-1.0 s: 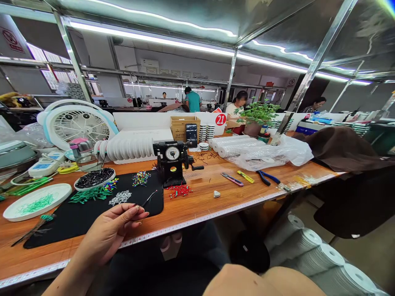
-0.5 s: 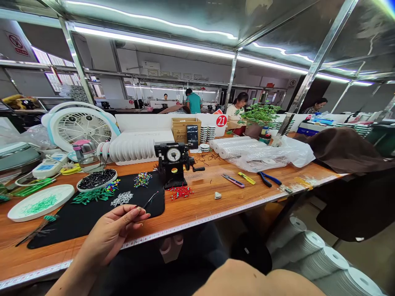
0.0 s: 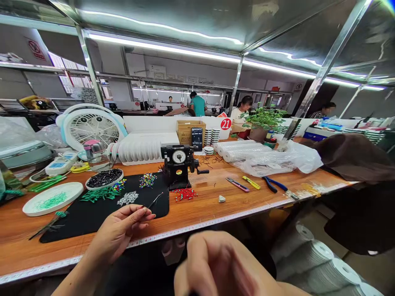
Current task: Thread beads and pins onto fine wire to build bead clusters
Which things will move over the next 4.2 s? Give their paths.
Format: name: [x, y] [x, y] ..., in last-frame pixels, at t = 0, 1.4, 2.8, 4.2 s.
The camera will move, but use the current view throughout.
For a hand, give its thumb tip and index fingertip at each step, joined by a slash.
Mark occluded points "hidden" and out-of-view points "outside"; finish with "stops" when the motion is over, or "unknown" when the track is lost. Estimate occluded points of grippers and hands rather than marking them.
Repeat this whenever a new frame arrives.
crumpled white tissue: hidden [170, 244] [233, 173] [233, 173]
fine wire with red bead: [142, 222] [140, 227] [153, 228] [149, 264]
left hand: [148, 212]/[146, 210] [146, 212]/[144, 213] [150, 226]/[151, 231] [153, 268]/[150, 258]
right hand: outside/[205, 286] [172, 246]/[166, 235] [174, 218]/[172, 207] [157, 264]/[153, 272]

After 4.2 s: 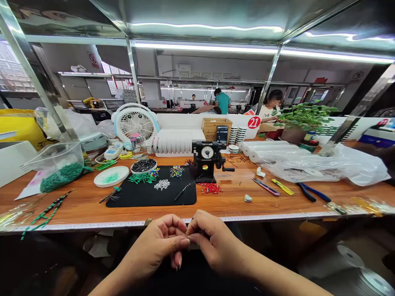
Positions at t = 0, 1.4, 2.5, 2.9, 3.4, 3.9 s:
fine wire with red bead: [187, 236] [195, 237] [184, 232] [165, 220] [172, 221] [182, 197]
left hand: [191, 239]/[186, 232] [190, 235]/[189, 240] [186, 230]/[187, 237] [162, 223]/[165, 230] [159, 216]/[163, 222] [177, 194]/[177, 201]
right hand: [193, 238]/[191, 243] [199, 218]/[198, 227] [188, 234]/[190, 239] [179, 194]/[178, 195] [192, 182]/[191, 184] [194, 182]/[194, 184]

